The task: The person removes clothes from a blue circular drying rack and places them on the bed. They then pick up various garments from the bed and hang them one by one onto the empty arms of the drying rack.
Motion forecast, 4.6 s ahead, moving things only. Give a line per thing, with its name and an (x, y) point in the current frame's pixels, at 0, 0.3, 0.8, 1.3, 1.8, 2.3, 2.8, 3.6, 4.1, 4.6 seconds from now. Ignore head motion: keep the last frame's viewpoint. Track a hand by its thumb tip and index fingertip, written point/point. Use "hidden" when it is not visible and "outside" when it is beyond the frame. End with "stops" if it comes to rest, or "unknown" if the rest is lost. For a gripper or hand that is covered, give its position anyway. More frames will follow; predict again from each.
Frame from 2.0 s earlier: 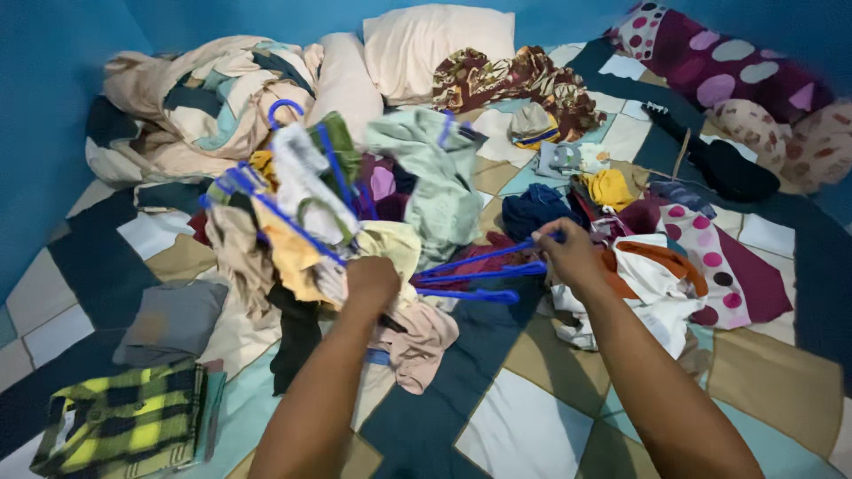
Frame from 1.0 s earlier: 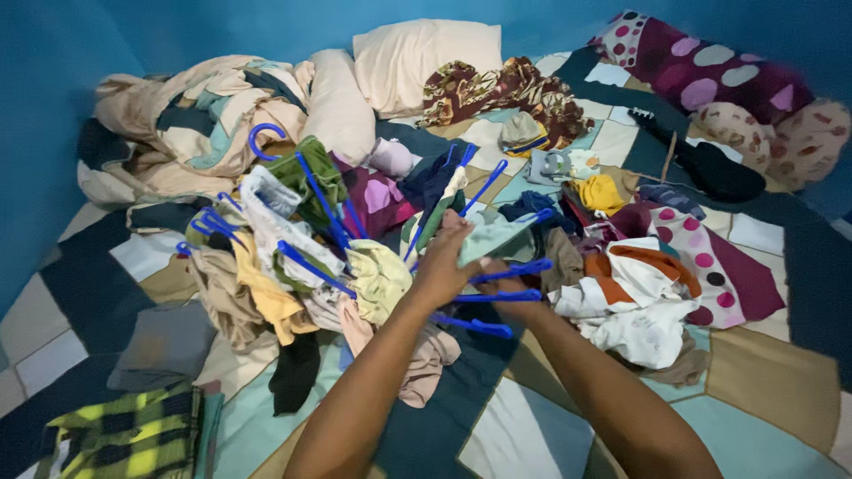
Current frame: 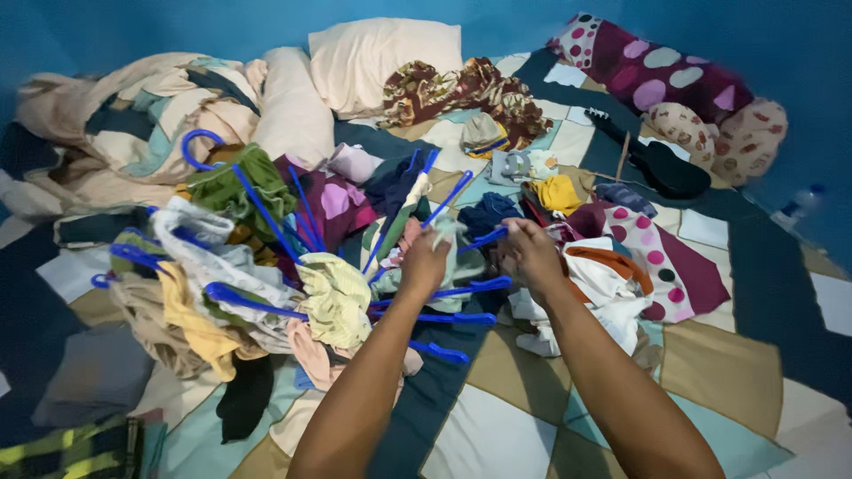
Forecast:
blue circular drying rack: (330, 290) (332, 288) (333, 290) (337, 292) (334, 291) (334, 303) (336, 308) (331, 317) stops
mint green printed garment: (446, 253) (449, 252) (496, 233) (653, 224) (609, 273) (636, 288) stops
dusty pink garment: (409, 236) (409, 236) (409, 236) (409, 236) (409, 236) (426, 252) (476, 259) (555, 236) (566, 222) (566, 222)
small red garment: hidden hidden hidden hidden hidden hidden (401, 277) (401, 277) (401, 277) (443, 257)
left hand: (450, 238)/(442, 227) (510, 236)/(516, 223) (446, 241)/(443, 224) (442, 272)/(440, 259) (444, 265)/(446, 251) (434, 271)/(434, 257) (481, 253)/(485, 246) (441, 284)/(431, 263) (404, 274)/(409, 264) (438, 246)/(439, 241)
right hand: (511, 224)/(502, 222) (524, 203)/(503, 221) (548, 193)/(554, 180) (774, 172)/(800, 169) (533, 260)/(544, 241) (481, 257)/(464, 263) (477, 262)/(469, 246) (585, 222)/(611, 205) (511, 245)/(503, 240) (501, 232)/(515, 232)

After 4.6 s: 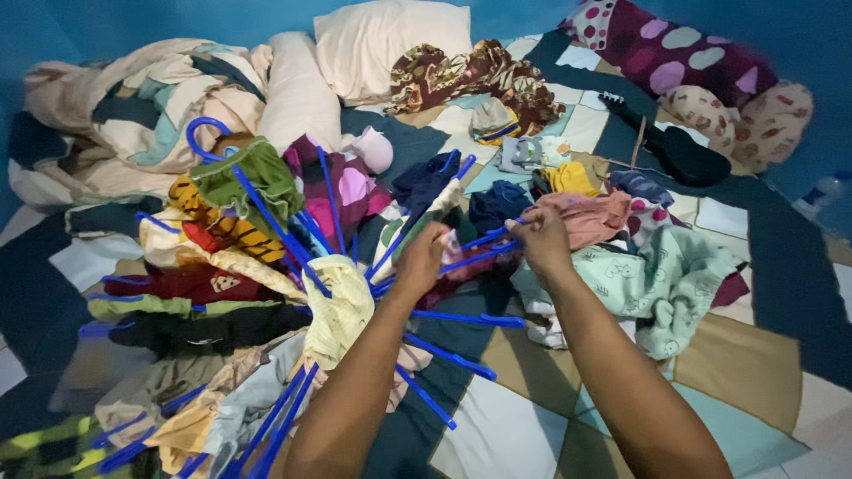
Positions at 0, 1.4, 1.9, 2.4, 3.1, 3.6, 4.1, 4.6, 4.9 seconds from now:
blue circular drying rack: (338, 306) (337, 300) (339, 304) (340, 293) (334, 301) (343, 296) (332, 289) (338, 283) (340, 276)
small red garment: (449, 247) (598, 229) (568, 240) stops
dark green and white garment: (423, 224) (423, 224) (431, 223) (434, 218) (537, 154) (556, 192) stops
navy blue garment: (422, 182) (422, 182) (422, 182) (422, 182) (422, 182) (445, 177) (430, 184) (430, 168) (428, 156)
left hand: (444, 238)/(445, 233) (377, 274)/(384, 260) (385, 276)/(387, 275) (399, 251)/(398, 253) (410, 261)/(396, 244) (420, 244)/(411, 235) (413, 235)/(406, 232) (403, 233)/(396, 228) (401, 233)/(395, 220)
right hand: (508, 224)/(522, 223) (569, 233)/(587, 231) (484, 202)/(490, 192) (468, 223)/(470, 213) (608, 89)/(605, 88) (477, 175)/(474, 172) (471, 189)/(475, 185) (441, 192)/(440, 190) (448, 157)/(452, 155)

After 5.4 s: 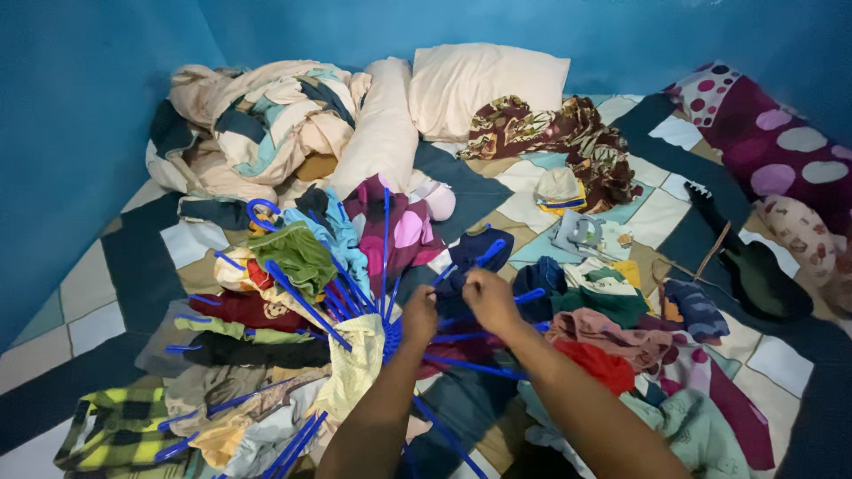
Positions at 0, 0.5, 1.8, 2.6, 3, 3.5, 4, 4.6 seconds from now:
blue circular drying rack: (370, 343) (372, 342) (349, 381) (364, 370) (367, 360) (365, 369) (379, 361) (375, 359)
navy blue garment: (479, 259) (555, 230) (504, 326) stops
olive green shorts: (294, 257) (294, 257) (314, 286) (339, 292) (334, 293) (333, 280) (388, 207) (351, 266)
left hand: (432, 294)/(431, 289) (437, 299)/(433, 292) (289, 293)/(324, 266) (338, 276)/(342, 270) (352, 288)/(350, 288) (319, 252)/(321, 254) (379, 275)/(365, 252) (364, 266)/(372, 260)
right hand: (466, 284)/(470, 282) (646, 180)/(639, 185) (346, 266)/(338, 254) (355, 269)/(358, 282) (364, 263)/(373, 279) (339, 248)/(354, 260) (440, 145)/(448, 131) (365, 252)/(375, 251)

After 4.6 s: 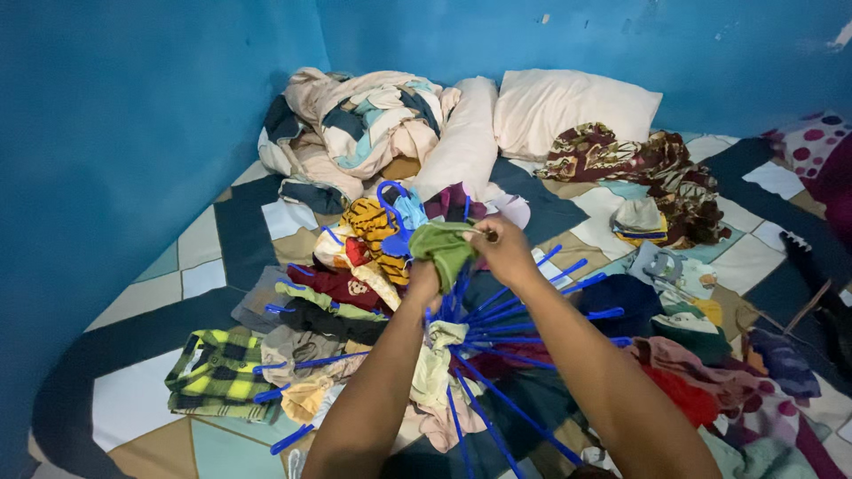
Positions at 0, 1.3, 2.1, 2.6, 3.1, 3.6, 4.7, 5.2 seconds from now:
blue circular drying rack: (446, 341) (446, 335) (444, 350) (446, 345) (450, 340) (434, 329) (445, 296) (431, 280)
olive green shorts: (443, 249) (617, 208) (577, 302) (577, 302) (577, 302) (577, 302) (657, 292) (629, 306)
pale yellow garment: (437, 359) (430, 364) (434, 302) (597, 242) (684, 303) (656, 298) (686, 296) (686, 296)
left hand: (448, 254)/(453, 250) (443, 329)/(435, 323) (454, 247)/(455, 243) (492, 268)/(487, 249) (479, 274)/(451, 248) (434, 249)/(396, 241) (455, 224)/(439, 214) (454, 225)/(448, 216)
right hand: (465, 236)/(472, 238) (625, 200)/(622, 199) (438, 287)/(435, 272) (640, 226)/(627, 217) (643, 282)/(662, 287) (605, 285)/(623, 287) (593, 290)/(623, 276) (616, 299)/(608, 300)

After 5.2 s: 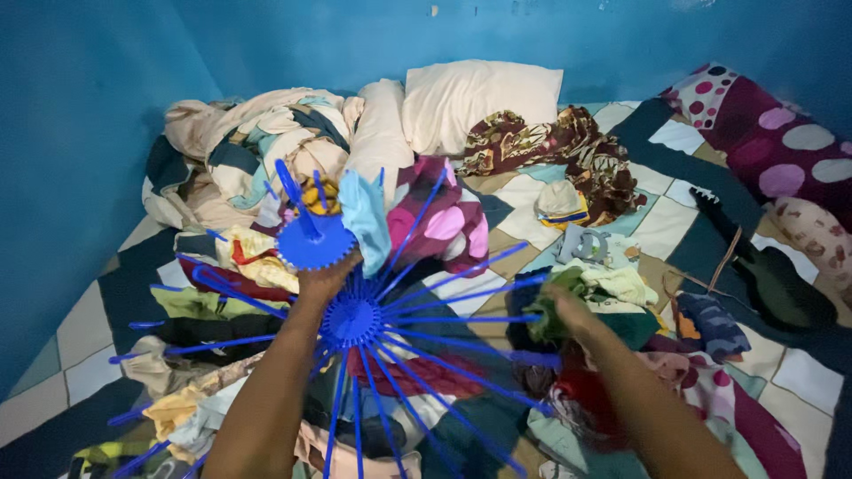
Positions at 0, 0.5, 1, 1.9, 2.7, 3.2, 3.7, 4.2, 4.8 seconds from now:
blue circular drying rack: (353, 319) (372, 349) (363, 361) (361, 355) (367, 352) (367, 350) (368, 351) (363, 357) (360, 357)
olive green shorts: (559, 303) (505, 339) stops
light blue garment: (365, 220) (365, 220) (391, 274) (425, 292) (433, 295) (411, 299) (421, 267) (486, 234) (492, 249)
left hand: (359, 257)/(351, 248) (381, 310)/(371, 299) (361, 330)/(351, 329) (406, 278)/(409, 286) (422, 274)/(420, 278) (396, 296)/(394, 288) (411, 289)/(413, 287) (437, 284)/(438, 273) (432, 277)/(440, 262)
right hand: (549, 294)/(543, 296) (413, 294)/(428, 255) (407, 269)/(407, 259) (441, 273)/(439, 284) (440, 287)/(447, 272) (427, 288)/(429, 277) (456, 235)/(459, 232) (543, 201)/(545, 204) (551, 226)/(552, 228)

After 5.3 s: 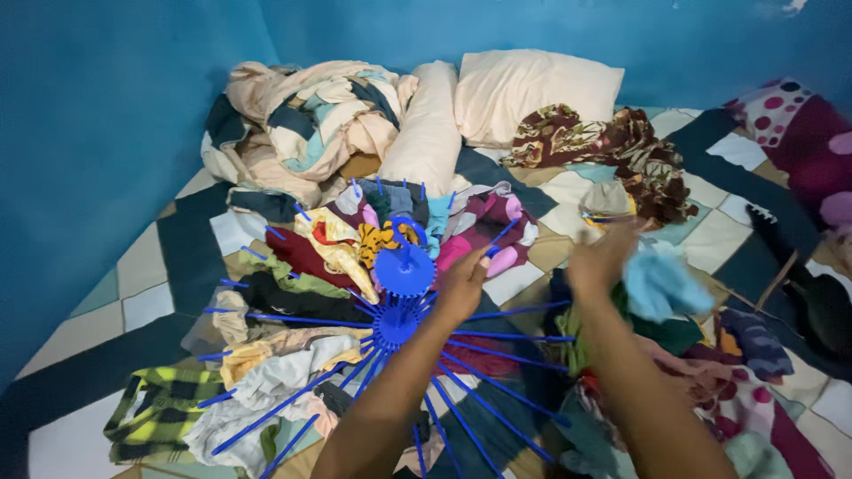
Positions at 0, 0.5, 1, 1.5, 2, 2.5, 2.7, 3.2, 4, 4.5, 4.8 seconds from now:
light blue garment: (663, 282) (659, 304) stops
orange tiger-striped garment: (378, 241) (375, 242) (396, 242) (398, 234) (401, 224) (405, 236) (405, 245) (409, 239) (445, 208) (596, 238) (592, 252)
left hand: (488, 262)/(489, 248) (380, 267)/(384, 261) (396, 248)/(400, 240) (401, 266)/(408, 262) (393, 222)/(391, 213) (416, 262)/(398, 252) (411, 262)/(402, 252) (414, 262)/(407, 264) (414, 261)/(411, 236) (411, 250)/(400, 246) (377, 269)/(387, 252)
right hand: (586, 233)/(626, 216) (406, 240)/(402, 227) (415, 236)/(411, 224) (414, 237)/(413, 228) (415, 230)/(415, 227) (421, 230)/(416, 218) (416, 242)/(410, 234) (412, 243)/(414, 242) (499, 167)/(497, 169) (616, 209)/(639, 206) (533, 272)/(545, 254)

